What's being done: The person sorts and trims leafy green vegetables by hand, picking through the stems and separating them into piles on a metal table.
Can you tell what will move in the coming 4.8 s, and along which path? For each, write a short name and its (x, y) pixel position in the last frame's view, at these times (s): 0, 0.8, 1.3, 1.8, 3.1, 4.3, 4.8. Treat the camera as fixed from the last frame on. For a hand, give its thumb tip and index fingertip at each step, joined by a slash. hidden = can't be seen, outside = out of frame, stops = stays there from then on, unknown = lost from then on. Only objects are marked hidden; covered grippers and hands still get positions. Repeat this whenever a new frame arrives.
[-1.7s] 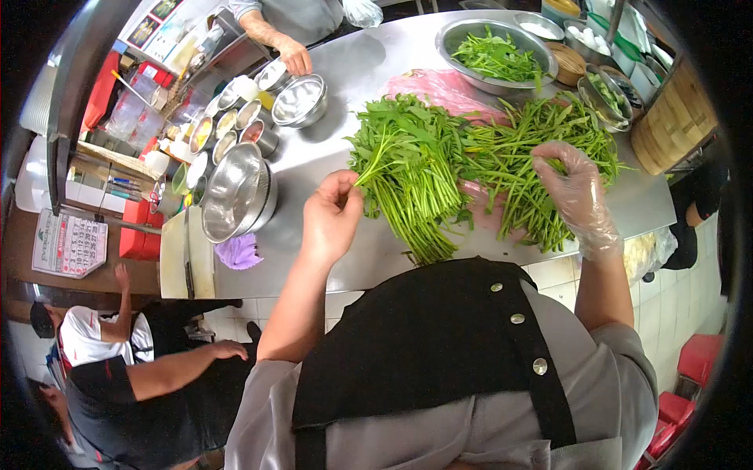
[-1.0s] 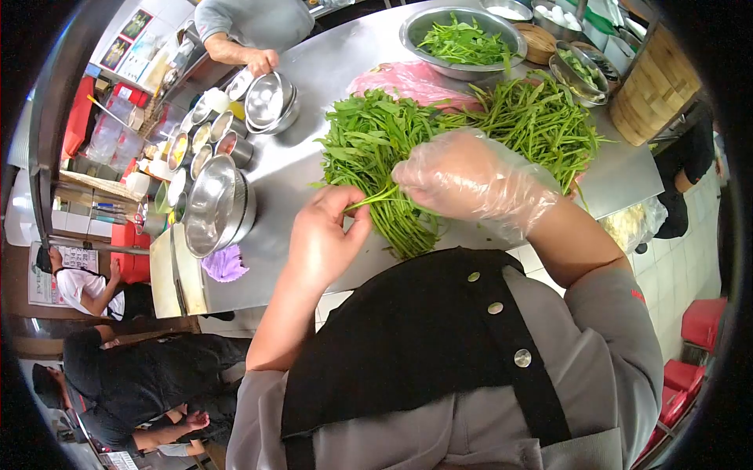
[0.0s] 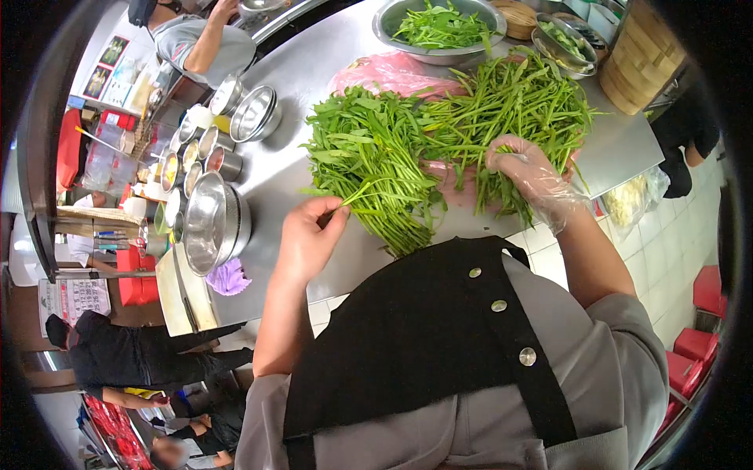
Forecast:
water spinach stalk: (360, 193) (345, 203) (344, 203) (376, 217) hidden hidden hidden
handful of leafy green tips: (506, 159) (488, 198) (485, 198) (408, 195) (481, 213) (422, 189) (424, 196)
left hand: (344, 212)/(341, 210) (339, 215)/(353, 220) (338, 214)/(354, 221) (366, 230)/(362, 233) (355, 188)/(343, 198) (352, 223)/(354, 215) (359, 223)/(359, 216)
right hand: (491, 162)/(490, 164) (474, 202)/(475, 205) (470, 186)/(468, 191) (401, 203)/(392, 191) (466, 206)/(467, 210) (412, 194)/(409, 181) (410, 189)/(411, 186)

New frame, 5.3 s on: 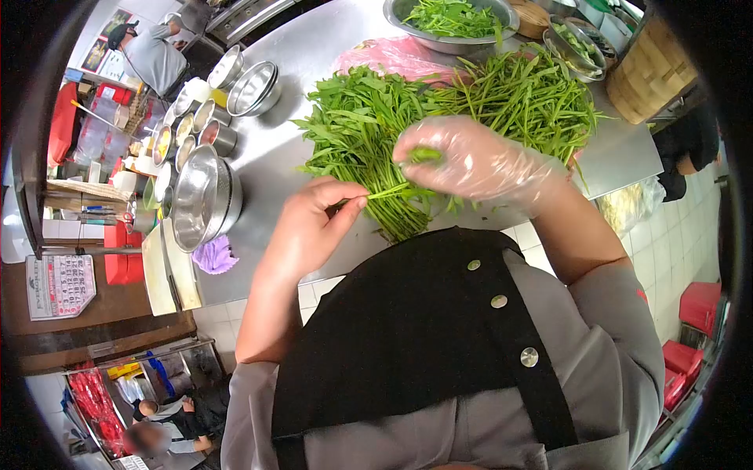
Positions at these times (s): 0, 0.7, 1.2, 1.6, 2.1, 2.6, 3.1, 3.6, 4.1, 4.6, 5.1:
water spinach stalk: hidden hidden hidden hidden hidden hidden (314, 122) (312, 149) (355, 176) (363, 175) (365, 187)
handful of leafy green tips: (426, 156) (459, 190) (487, 206) (475, 206) (477, 207) (482, 211) (475, 196) (479, 184) (417, 154) (422, 181) (467, 132)
left hand: (359, 206)/(361, 197) (360, 190)/(359, 180) (339, 164)/(334, 167) (346, 168)/(343, 162) (297, 162)/(301, 162) (360, 129)/(351, 133) (299, 141)/(297, 142) (284, 168)/(287, 168) (316, 198)/(317, 189) (329, 189)/(334, 182) (336, 205)/(340, 194)
right hand: (410, 170)/(409, 157) (443, 179)/(440, 180) (474, 198)/(472, 203) (460, 204)/(459, 204) (464, 206)/(461, 203) (473, 216)/(462, 209) (465, 208)/(460, 207) (461, 189)/(463, 185) (409, 156)/(398, 144) (406, 181)/(399, 170) (441, 123)/(444, 126)

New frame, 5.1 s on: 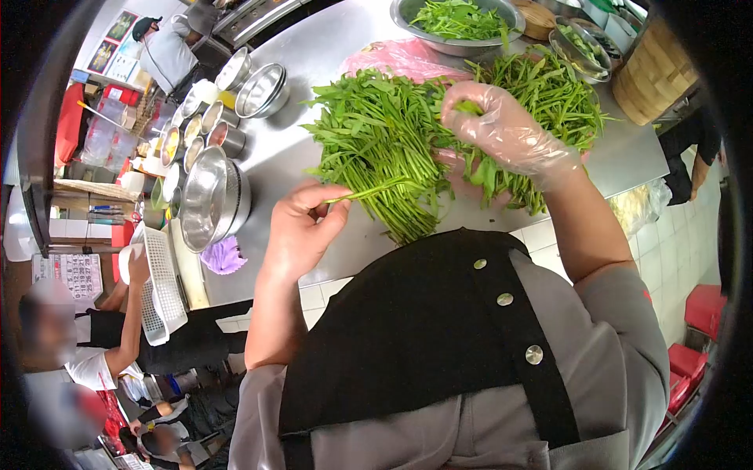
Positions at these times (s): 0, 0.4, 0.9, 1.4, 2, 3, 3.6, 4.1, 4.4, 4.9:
water spinach stalk: (374, 189) (357, 167) hidden hidden hidden hidden hidden hidden hidden hidden
water spinach stalk: hidden hidden hidden hidden hidden hidden hidden (343, 212) (357, 232) (423, 226)
handful of leafy green tips: (474, 135) (455, 153) (480, 193) (477, 203) (472, 201) (475, 199) (480, 225) (467, 248) (397, 251) (454, 223)
left hand: (345, 207)/(350, 197) (321, 191)/(324, 184) (353, 113)/(346, 104) (419, 163)/(406, 147) (353, 166)/(342, 170) (351, 178)/(351, 178) (363, 191)/(361, 196) (328, 225)/(339, 221) (338, 242)/(352, 249) (406, 224)/(422, 239)
right hand: (449, 126)/(452, 130) (435, 158)/(435, 155) (466, 204)/(465, 199) (464, 213)/(460, 207) (459, 211)/(457, 207) (461, 209)/(459, 205) (462, 234)/(463, 231) (440, 241)/(438, 233) (382, 257)/(365, 242) (452, 227)/(442, 211)

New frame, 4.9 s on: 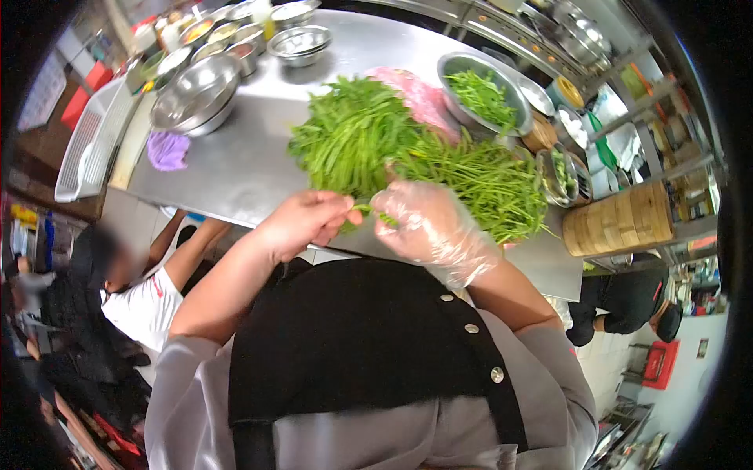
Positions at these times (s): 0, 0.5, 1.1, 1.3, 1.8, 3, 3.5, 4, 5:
water spinach stalk: (364, 209) (489, 176) hidden hidden hidden hidden hidden hidden hidden
water spinach stalk: hidden hidden hidden hidden hidden (405, 173) (420, 193) hidden hidden
handful of leafy green tips: (388, 220) (522, 217) (498, 231) (488, 216) (492, 193) (457, 158) (433, 202) (580, 162) hidden
left hand: (353, 199)/(355, 221) (479, 188)/(475, 186) (382, 138)/(370, 136) (378, 138)/(369, 135) (393, 136)/(391, 127) (377, 172)/(375, 171) (412, 196)/(413, 189) (492, 176)/(497, 144) (333, 208)/(332, 195)
right hand: (385, 222)/(385, 206) (525, 191)/(521, 190) (497, 210)/(495, 210) (482, 195)/(479, 197) (479, 180)/(480, 174) (448, 167)/(444, 164) (426, 207)/(424, 195) (573, 159)/(568, 152) (552, 70)/(547, 68)

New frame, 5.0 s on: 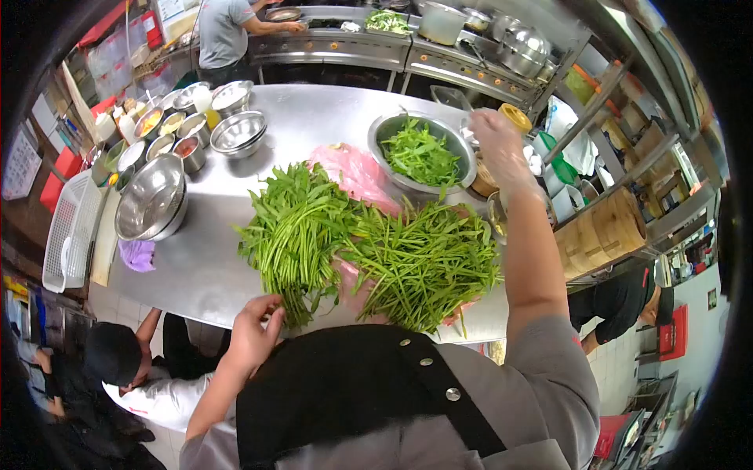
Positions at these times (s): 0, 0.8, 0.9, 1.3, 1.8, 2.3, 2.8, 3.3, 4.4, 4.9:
water spinach stalk: hidden hidden hidden (331, 254) (275, 219) (244, 206) (277, 217) (306, 240) (330, 278) (362, 253)
left hand: (280, 311)/(277, 298) (267, 240)/(264, 232) (258, 229)/(258, 219) (293, 257)/(293, 250) (252, 244)/(253, 237) (217, 235)/(212, 227) (250, 235)/(252, 224) (270, 252)/(278, 253) (314, 280)/(316, 271) (334, 260)/(335, 254)
right hand: (478, 119)/(474, 116) (390, 306)/(386, 303) (392, 310)/(387, 308) (400, 296)/(395, 295) (371, 299)/(368, 298) (355, 311)/(352, 307) (363, 313)/(359, 309) (370, 260)/(365, 257) (442, 253)/(443, 240) (395, 262)/(393, 244)

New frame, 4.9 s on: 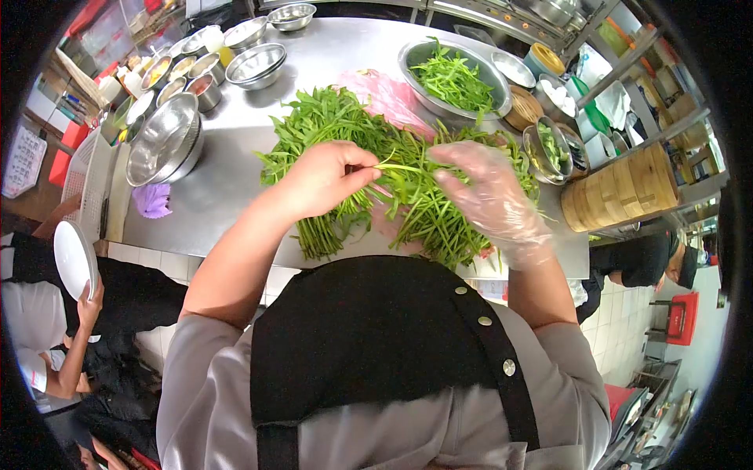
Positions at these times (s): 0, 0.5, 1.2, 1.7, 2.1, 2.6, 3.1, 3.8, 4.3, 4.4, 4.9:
water spinach stalk: (402, 168) (396, 158) (416, 157) hidden hidden hidden hidden hidden hidden hidden hidden
water spinach stalk: hidden hidden hidden hidden hidden (344, 120) (380, 163) (373, 168) (360, 158) (361, 167) (376, 184)
handful of leafy green tips: hidden hidden (504, 145) (547, 227) (517, 195) (497, 188) (453, 149) (420, 187) (430, 199) (427, 210) (474, 210)
left hand: (372, 175)/(372, 170) (372, 165)/(370, 166) (398, 159)/(389, 158) (312, 135)/(303, 136) (298, 163)/(288, 166) (300, 142)/(301, 138) (331, 172)/(331, 166) (352, 177)/(350, 172) (337, 156)/(334, 161) (339, 158)/(337, 162) (355, 192)/(357, 189)
right hand: (443, 174)/(439, 155) (424, 165)/(418, 170) (529, 141)/(522, 145) (558, 179)/(552, 187) (515, 171)/(512, 173) (487, 184)/(490, 183) (433, 155)/(428, 151) (406, 159)/(405, 159) (405, 180)/(402, 179) (396, 192)/(394, 192) (480, 169)/(475, 177)

